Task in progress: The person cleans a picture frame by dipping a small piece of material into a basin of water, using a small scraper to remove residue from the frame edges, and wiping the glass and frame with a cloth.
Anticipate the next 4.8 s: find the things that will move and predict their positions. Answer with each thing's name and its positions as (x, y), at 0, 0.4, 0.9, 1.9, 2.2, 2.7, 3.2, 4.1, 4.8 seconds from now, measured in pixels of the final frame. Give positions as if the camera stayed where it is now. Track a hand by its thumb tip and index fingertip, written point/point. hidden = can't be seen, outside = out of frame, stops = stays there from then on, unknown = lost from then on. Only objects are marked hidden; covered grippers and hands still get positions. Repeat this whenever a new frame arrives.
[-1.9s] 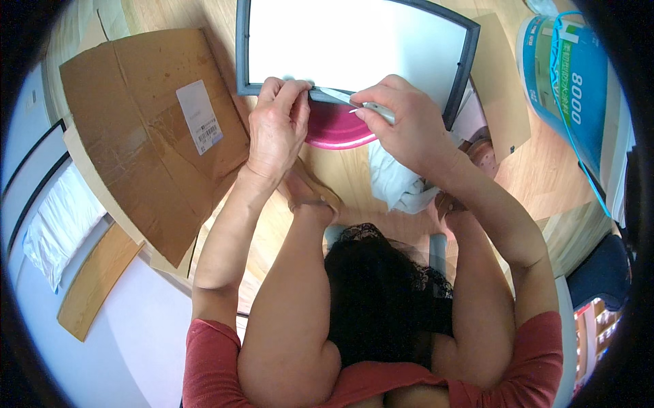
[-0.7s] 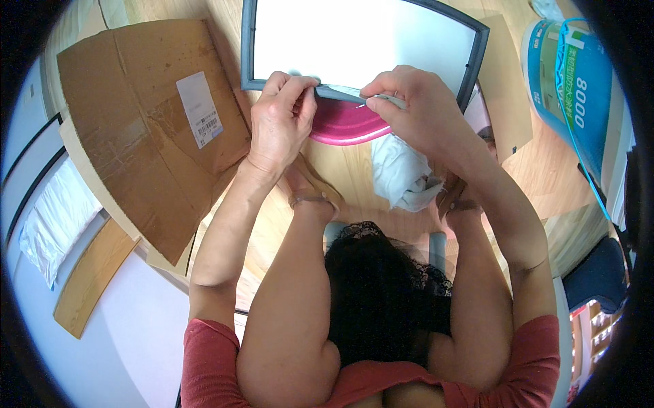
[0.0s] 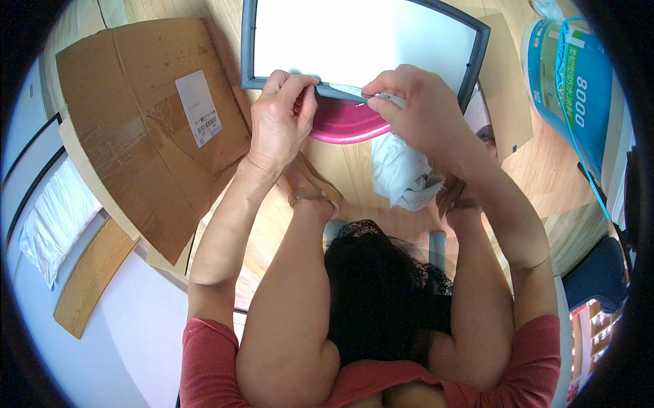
small knife with white handle: (374, 97) (375, 101) (373, 100) (365, 109) (373, 142) (380, 131) (365, 143) (367, 139) (414, 72)
left hand: (311, 90)/(315, 80) (312, 90)/(316, 81) (312, 92)/(318, 82) (314, 94)/(317, 86) (314, 93)/(318, 84) (315, 94)/(317, 87) (315, 94)/(316, 87) (315, 93)/(318, 85) (348, 76)/(348, 19)
right hand: (377, 99)/(376, 94) (374, 105)/(375, 95) (373, 104)/(371, 99) (351, 117)/(376, 114) (353, 125)/(371, 132) (353, 112)/(363, 128) (342, 125)/(355, 133) (347, 114)/(354, 130) (409, 82)/(412, 71)

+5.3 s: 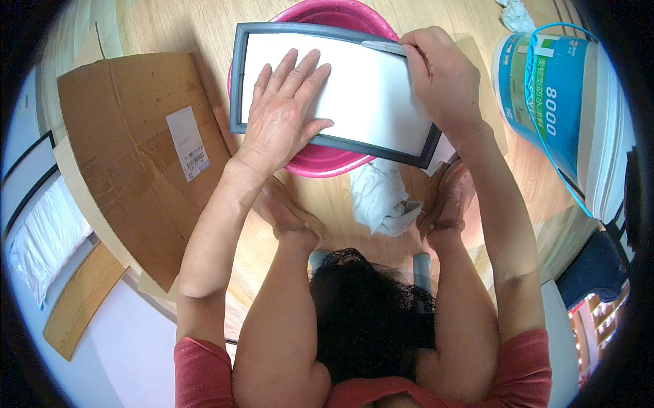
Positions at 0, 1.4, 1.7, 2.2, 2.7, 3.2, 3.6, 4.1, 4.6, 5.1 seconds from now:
dark picture frame with glass: (342, 90) (343, 93) (342, 94) (337, 101) (337, 101) (337, 101) (337, 101) (336, 100) (329, 95) (286, 105)
white paper sheet: (342, 90) (342, 90) (342, 90) (339, 106) (392, 71) (468, 106) (447, 109) stops
small knife with white handle: (401, 50) (400, 36) (405, 51) (399, 71) (494, 57) (509, 150) (476, 164) (470, 196) (446, 186) (443, 172)
left hand: (326, 120)/(329, 66) (355, 65)/(349, 32) (363, 67)/(358, 42) (344, 83)/(334, 55) (218, 54)/(198, 43) (313, 168)/(306, 174) (314, 171)/(319, 177) (300, 139)/(307, 141) (275, 126)/(289, 135) (217, 132)/(231, 135)
right hand: (412, 45)/(409, 43) (416, 25)/(407, 25) (406, 44)/(399, 44) (385, 82)/(387, 73) (466, 54)/(466, 46) (496, 137)/(497, 137) (482, 163)/(482, 158) (479, 182)/(474, 180) (449, 182)/(451, 176) (462, 172)/(462, 170)

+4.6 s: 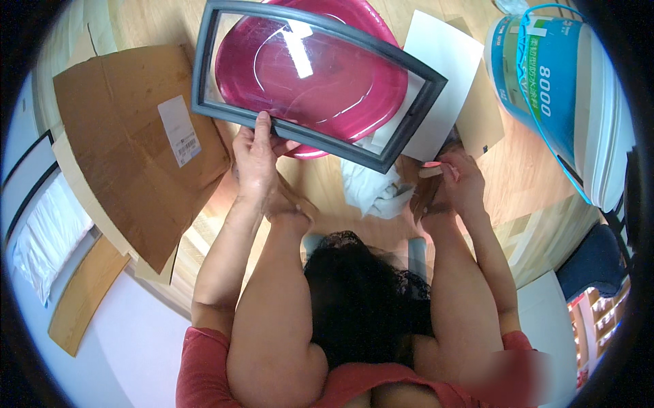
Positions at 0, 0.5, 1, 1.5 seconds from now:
dark picture frame with glass: (315, 78) (273, 89) (285, 107) (295, 100)
small knife with white handle: (439, 169) (437, 154) stops
brown backing board: (478, 102) (478, 102) (479, 111) (493, 122)
left hand: (262, 110)/(277, 118) (206, 118)/(220, 120) (215, 129)/(227, 132) (226, 124)/(236, 131)
right hand: (443, 165)/(445, 159) (456, 154)/(456, 153) (488, 146)/(482, 149) (501, 181)/(498, 182)

